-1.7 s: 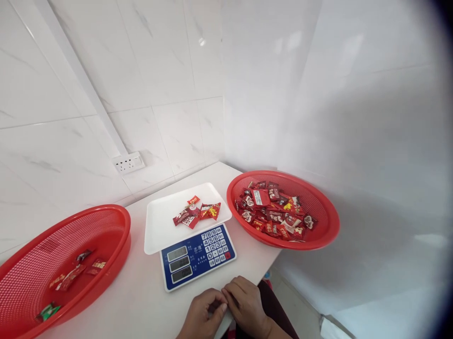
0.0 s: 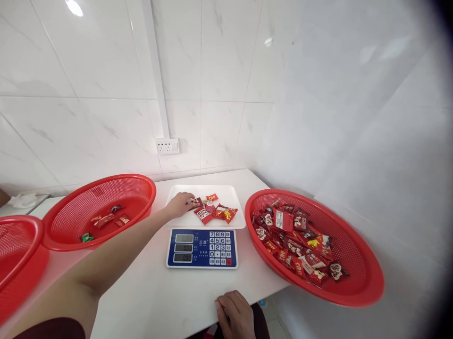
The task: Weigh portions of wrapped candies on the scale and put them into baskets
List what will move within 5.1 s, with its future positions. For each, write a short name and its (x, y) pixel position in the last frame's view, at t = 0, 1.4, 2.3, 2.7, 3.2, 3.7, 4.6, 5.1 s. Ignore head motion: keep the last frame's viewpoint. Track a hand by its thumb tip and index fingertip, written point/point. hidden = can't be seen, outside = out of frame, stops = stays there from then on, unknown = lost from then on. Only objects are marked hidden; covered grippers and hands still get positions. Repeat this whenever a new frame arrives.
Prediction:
bunch of small red wrapped candies: (203, 208) (197, 203) (193, 206) (195, 206) (191, 208) (202, 202) (191, 189) hidden
left hand: (197, 202)/(196, 200) (212, 218)/(216, 207) (195, 196)/(194, 188) (196, 219)/(197, 196) (188, 214)/(191, 200) (210, 206)/(207, 194) (191, 180)/(190, 190) unknown

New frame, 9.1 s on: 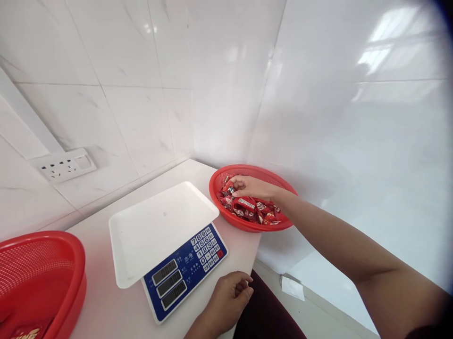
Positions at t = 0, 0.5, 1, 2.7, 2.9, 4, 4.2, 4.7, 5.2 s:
dark red candy with white lettering: hidden hidden hidden hidden hidden hidden (236, 188) (172, 223) (172, 223)
right hand: (232, 194)/(227, 188) (250, 205)/(242, 200) (262, 218)/(257, 218) (234, 211)/(226, 204) (244, 222)/(229, 206) (242, 189)/(237, 186) (233, 187)/(228, 184) (192, 197)/(190, 194) (241, 209)/(237, 207)

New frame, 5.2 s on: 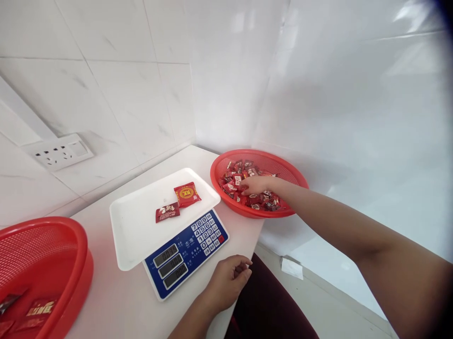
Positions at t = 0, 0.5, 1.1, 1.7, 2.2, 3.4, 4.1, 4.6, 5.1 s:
red candy with white circle: hidden hidden hidden hidden hidden (235, 174) (184, 209) (173, 218) (171, 214)
small red candy: hidden hidden hidden hidden hidden hidden (170, 198) (157, 200) (157, 200)
right hand: (243, 196)/(239, 194) (232, 201)/(224, 189) (240, 167)/(241, 166) (240, 175)/(240, 163) (238, 192)/(232, 178) (239, 169)/(237, 171) (175, 185)/(171, 176) (157, 214)/(157, 197) (225, 220)/(220, 216)

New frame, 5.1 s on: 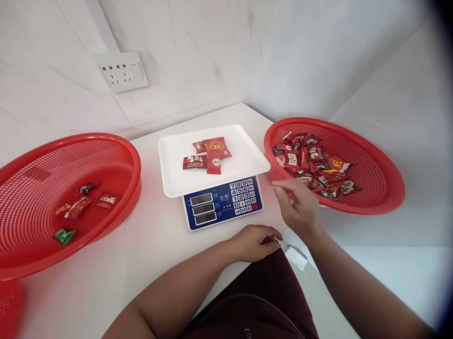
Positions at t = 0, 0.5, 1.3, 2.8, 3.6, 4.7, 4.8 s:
square red packet with gold emblem: (217, 148) (217, 148) (217, 148) (215, 148) (211, 145) (210, 145) (202, 145)
dark red candy with white lettering: (195, 162) (195, 162) (195, 162) hidden (205, 159) hidden hidden
left hand: (279, 246)/(285, 242) (280, 247)/(286, 245) (282, 254)/(290, 254) (214, 157)/(205, 142) (216, 139)/(202, 135) (220, 151)/(208, 138) (214, 153)/(200, 138)
right hand: (276, 188)/(269, 182) (267, 205)/(264, 203) (269, 205)/(263, 204) (271, 211)/(263, 208) stops

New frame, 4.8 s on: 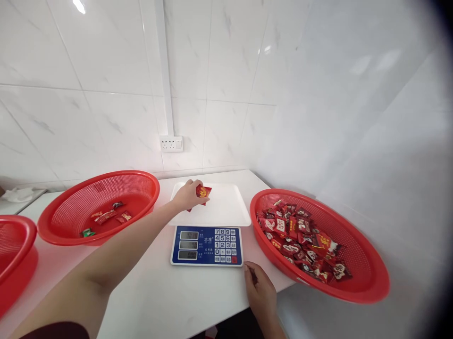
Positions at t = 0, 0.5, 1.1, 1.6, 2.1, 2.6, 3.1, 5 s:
square red packet with gold emblem: (203, 192) (131, 187) (215, 195) (219, 200) stops
dark red candy with white lettering: hidden hidden (201, 211) (208, 213) (208, 213) (208, 213) (213, 215) (212, 214)
left hand: (208, 199)/(202, 187) (141, 193)/(131, 185) (216, 199)/(211, 187) (199, 205)/(202, 200) (196, 196)/(194, 192) (207, 197)/(205, 201) (220, 213)/(217, 197) outside/(252, 338)

